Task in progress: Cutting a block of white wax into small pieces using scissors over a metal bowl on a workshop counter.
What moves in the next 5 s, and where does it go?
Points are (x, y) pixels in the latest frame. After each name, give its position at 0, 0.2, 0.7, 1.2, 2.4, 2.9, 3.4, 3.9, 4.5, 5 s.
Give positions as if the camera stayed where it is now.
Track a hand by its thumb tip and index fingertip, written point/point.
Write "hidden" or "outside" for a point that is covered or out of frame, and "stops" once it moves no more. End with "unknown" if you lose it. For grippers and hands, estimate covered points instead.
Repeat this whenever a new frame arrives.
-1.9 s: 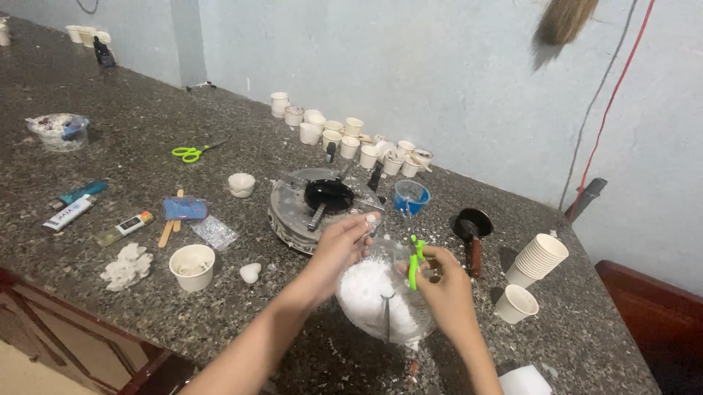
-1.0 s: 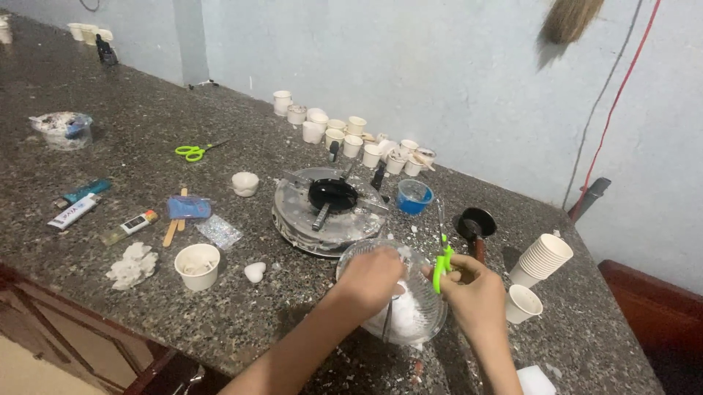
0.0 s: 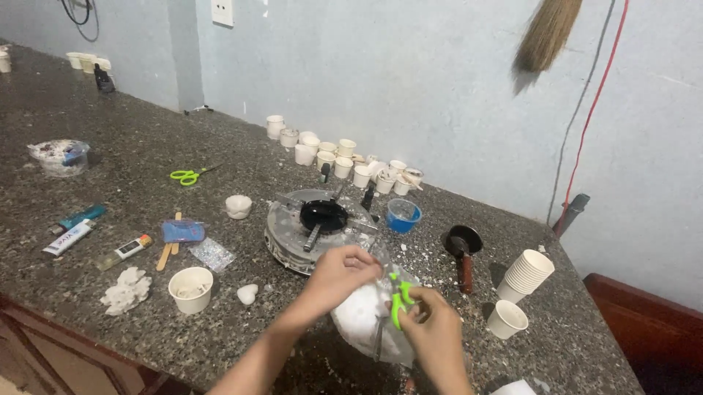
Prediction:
left hand: (380, 274)/(382, 270) (378, 265)/(380, 264) (371, 260)/(373, 245) (371, 256)/(377, 245) (370, 256)/(377, 245) (369, 258)/(378, 253) (375, 261)/(377, 249) stops
right hand: (395, 312)/(399, 296) (392, 311)/(395, 300) (399, 314)/(407, 302) (404, 319)/(411, 321) (406, 319)/(413, 321) (402, 320)/(412, 323) (404, 325)/(412, 326) (401, 326)/(413, 326) (404, 324)/(416, 325) (402, 320)/(416, 327)

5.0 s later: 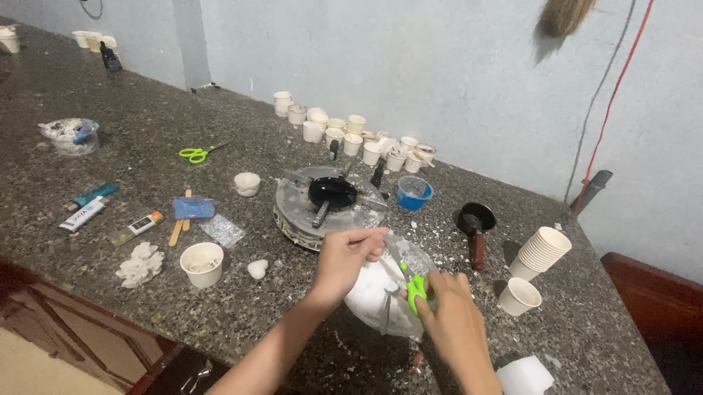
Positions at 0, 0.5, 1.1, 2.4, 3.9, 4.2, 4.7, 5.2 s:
green-handled scissors: (409, 275) (406, 274) (408, 274) (429, 281) (422, 284) stops
right hand: (412, 296)/(426, 303) (410, 298)/(427, 299) (414, 297)/(430, 297) (439, 305)/(448, 305) (435, 309)/(445, 309) stops

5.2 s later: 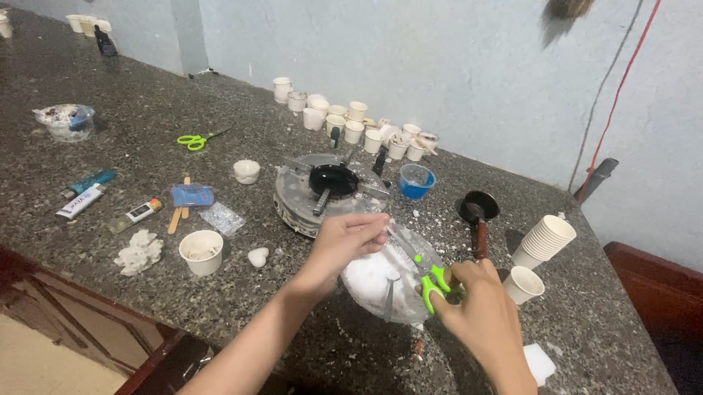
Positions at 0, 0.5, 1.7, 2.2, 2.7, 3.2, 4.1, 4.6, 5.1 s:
green-handled scissors: (424, 269) (422, 270) (453, 263) (444, 265) (425, 272) (411, 275) (415, 280) (419, 283) (418, 287)
left hand: (383, 226)/(386, 219) (391, 225)/(397, 221) (391, 261)/(404, 248) (397, 271)/(392, 266) (392, 270)/(385, 284) (405, 279)/(393, 282) (397, 279)/(397, 276) (394, 282)/(396, 280) (393, 274)/(381, 279)
right hand: (432, 297)/(446, 295) (432, 298)/(447, 297) (463, 289)/(473, 290) (454, 290)/(462, 289) (434, 298)/(440, 295) (423, 302)/(436, 302) (420, 304)/(429, 303) (420, 303)/(428, 300) (424, 308)/(429, 297)

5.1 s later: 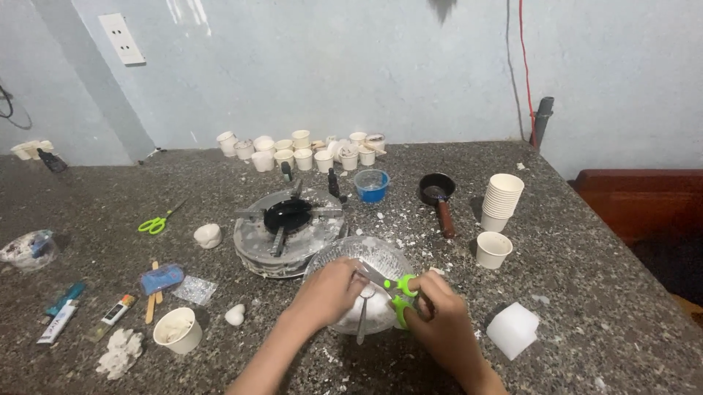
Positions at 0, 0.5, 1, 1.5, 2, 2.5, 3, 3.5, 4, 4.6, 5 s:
small white wax piece: hidden hidden hidden (367, 282) (289, 207) (258, 202) (356, 244) (368, 251) (364, 251) (361, 256) (354, 251)
left hand: (366, 286)/(357, 294) (373, 293)/(363, 296) (376, 294)/(372, 294) (372, 296)/(370, 297) (291, 206)/(298, 207) (255, 201)/(268, 199) (354, 254)/(360, 236) (363, 258)/(367, 245) (364, 260)/(366, 243) (362, 262)/(366, 248) (355, 258)/(358, 244)
right hand: (405, 307)/(405, 296) (404, 308)/(405, 298) (398, 307)/(405, 298) (401, 307)/(405, 301) (407, 309)/(408, 298) (412, 307)/(420, 294) (410, 307)/(418, 297) (414, 304)/(422, 300) (408, 304)/(422, 303) (405, 303)/(422, 310) (409, 305)/(420, 303)

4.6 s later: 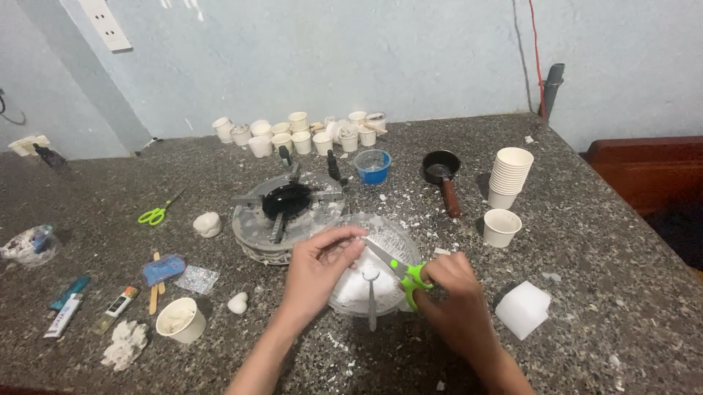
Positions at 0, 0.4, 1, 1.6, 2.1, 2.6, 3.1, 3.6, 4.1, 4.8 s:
right hand: (408, 285)/(426, 292) (413, 287)/(424, 285) (407, 293)/(422, 286) (404, 298)/(418, 293) (406, 299)/(419, 302) (408, 301)/(425, 308) (412, 303)/(431, 307) (413, 301)/(430, 308) (407, 300)/(425, 305) (401, 304)/(418, 305)

